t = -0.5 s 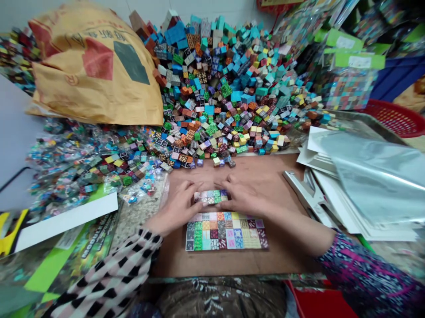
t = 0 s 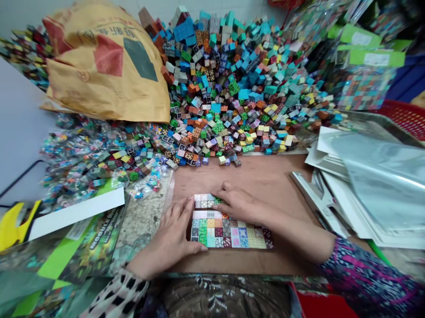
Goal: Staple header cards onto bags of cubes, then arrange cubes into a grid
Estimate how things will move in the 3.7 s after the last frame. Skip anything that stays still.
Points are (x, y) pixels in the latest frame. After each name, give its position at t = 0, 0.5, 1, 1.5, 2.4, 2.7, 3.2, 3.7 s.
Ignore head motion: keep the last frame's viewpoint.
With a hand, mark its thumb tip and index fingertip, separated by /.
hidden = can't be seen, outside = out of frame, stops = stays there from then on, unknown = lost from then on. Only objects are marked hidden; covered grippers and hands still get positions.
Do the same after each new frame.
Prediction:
pale yellow and purple cube cluster: (224, 161) (224, 161) (224, 161) (224, 161) (222, 178) (222, 179) (221, 185) (219, 179)
gray and blue cube pair: (234, 158) (234, 158) (234, 158) (232, 155) (233, 172) (232, 169) (232, 169) (229, 179)
dark gray patterned cube: (238, 163) (238, 163) (238, 163) (237, 169) (235, 181) (235, 179) (225, 181) (223, 176)
left hand: (202, 245)/(194, 196) (204, 249)/(195, 200) (212, 251)/(207, 202) (215, 175)/(216, 158) (225, 185)/(221, 177) (221, 186)/(220, 181) (220, 191)/(223, 183) (219, 184)/(221, 179)
right hand: (215, 207)/(212, 199) (212, 231)/(208, 197) (212, 254)/(205, 200) (233, 160)/(232, 146) (232, 166)/(232, 164) (238, 183)/(238, 182) (230, 180)/(222, 180) (234, 184)/(228, 177)

